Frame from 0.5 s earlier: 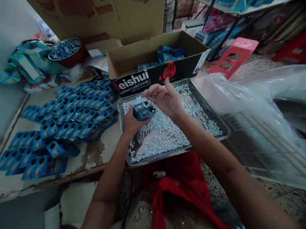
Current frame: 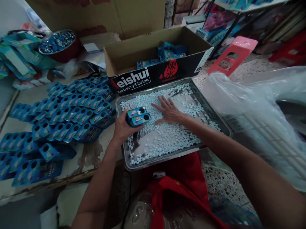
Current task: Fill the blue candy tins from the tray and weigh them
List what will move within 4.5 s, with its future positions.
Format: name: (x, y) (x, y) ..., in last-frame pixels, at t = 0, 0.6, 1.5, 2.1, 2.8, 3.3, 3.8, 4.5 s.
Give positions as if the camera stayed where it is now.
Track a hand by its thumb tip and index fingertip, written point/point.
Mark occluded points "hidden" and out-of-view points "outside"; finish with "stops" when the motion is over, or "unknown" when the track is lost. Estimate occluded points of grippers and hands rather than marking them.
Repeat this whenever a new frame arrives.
pair of blue candy tins: (139, 116) (141, 115) (149, 116) (129, 106) (125, 112) (147, 117) (147, 116) (131, 114)
small pale blue candies: (165, 121) (166, 102) (168, 130) (168, 116) (168, 111) (163, 101) (161, 105) (165, 117)
left hand: (143, 126)/(133, 114) (145, 125)/(134, 112) (153, 126)/(141, 114) (136, 117)/(122, 103) (132, 122)/(116, 110) (151, 127)/(140, 115) (153, 126)/(141, 115) (142, 125)/(124, 113)
right hand: (153, 124)/(152, 104) (158, 91)/(160, 100) (165, 72)/(155, 93) (146, 144)/(138, 123) (133, 116)/(134, 117) (160, 82)/(160, 92) (157, 81)/(153, 100) (183, 148)/(171, 129)

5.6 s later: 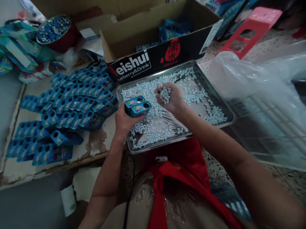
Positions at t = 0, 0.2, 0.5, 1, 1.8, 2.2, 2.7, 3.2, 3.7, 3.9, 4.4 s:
pair of blue candy tins: (138, 106) (147, 106) (147, 105) (141, 107) (141, 109) (142, 106) (148, 108) (153, 106) (151, 101) (155, 98) (102, 132)
small pale blue candies: (165, 94) (161, 94) (157, 92) (166, 100) (166, 95) (166, 92) (162, 91) (166, 108) stops
left hand: (146, 116)/(131, 107) (153, 116)/(139, 106) (154, 116)/(141, 105) (150, 119)/(138, 102) (146, 122)/(138, 105) (148, 117)/(137, 104) (153, 119)/(142, 107) (158, 116)/(146, 104) (161, 112)/(148, 99) (163, 108)/(150, 96) (119, 133)/(99, 131)
right hand: (159, 81)/(159, 89) (156, 71)/(157, 85) (154, 64)/(145, 80) (163, 90)/(162, 82) (159, 82)/(160, 90) (166, 69)/(161, 85) (156, 69)/(153, 82) (162, 73)/(160, 84) (165, 78)/(167, 84) (168, 71)/(167, 83) (162, 87)/(166, 88)

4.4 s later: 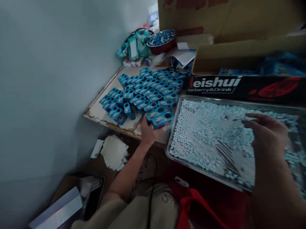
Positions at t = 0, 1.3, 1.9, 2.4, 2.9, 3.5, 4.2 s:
pair of blue candy tins: (160, 118) (143, 102) (159, 91) hidden hidden hidden hidden
blue candy tin: hidden hidden hidden hidden hidden (256, 51) (219, 113)
blue candy tin: hidden hidden hidden (286, 56) (296, 53) outside (239, 127)
left hand: (171, 127)/(156, 115) (151, 110)/(136, 96) (168, 91)/(164, 87) (251, 56)/(258, 51) unknown
right hand: (246, 113)/(248, 115) (165, 105)/(168, 87) (209, 113)/(209, 100) (299, 57)/outside (275, 67)/(290, 63) outside (236, 130)/(226, 132)

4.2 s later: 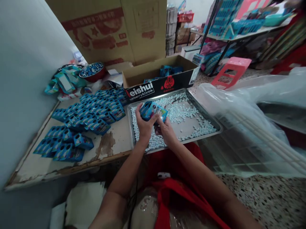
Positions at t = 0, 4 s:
blue candy tin: (147, 110) (128, 112)
blue candy tin: (158, 113) (127, 117)
small pale blue candies: (175, 116) (164, 111)
left hand: (152, 110)/(143, 105) (127, 111)/(125, 112)
right hand: (156, 114)/(159, 119) (172, 101)/(173, 98)

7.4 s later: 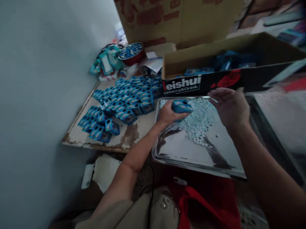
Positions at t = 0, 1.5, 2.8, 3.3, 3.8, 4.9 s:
blue candy tin: (181, 104) (206, 104) (174, 99) (166, 112) (171, 112) (176, 113)
blue candy tin: (182, 108) (208, 112) (175, 104) (168, 120) (174, 119) (178, 120)
small pale blue candies: (197, 118) (228, 104) (195, 115) (189, 112) (200, 107) (192, 112)
left hand: (188, 114)/(174, 107) (212, 122)/(200, 105) (181, 111)/(170, 99) (174, 127)/(164, 113) (179, 125)/(168, 113) (181, 125)/(170, 114)
right hand: (232, 88)/(207, 96) (222, 90)/(224, 104) (202, 123)/(206, 103) (187, 117)/(192, 111) (206, 88)/(196, 100) (207, 115)/(211, 111)

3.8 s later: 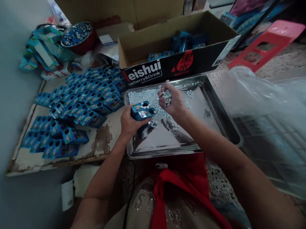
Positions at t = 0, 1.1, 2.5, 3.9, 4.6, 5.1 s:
blue candy tin: (141, 107) (146, 107) (150, 111) (144, 113) (149, 110) (151, 110)
blue candy tin: (144, 114) (149, 113) (152, 117) (146, 123) (151, 118) (153, 118)
small pale blue candies: (166, 97) (161, 103) (159, 100) hidden (154, 94) (157, 96)
left hand: (151, 118)/(137, 108) (153, 118)/(141, 109) (157, 124)/(146, 113) (148, 130)/(143, 111) (156, 125)/(147, 110) (157, 124)/(149, 109)
right hand: (167, 77)/(162, 90) (173, 104)/(177, 99) (160, 75)/(157, 92) unknown

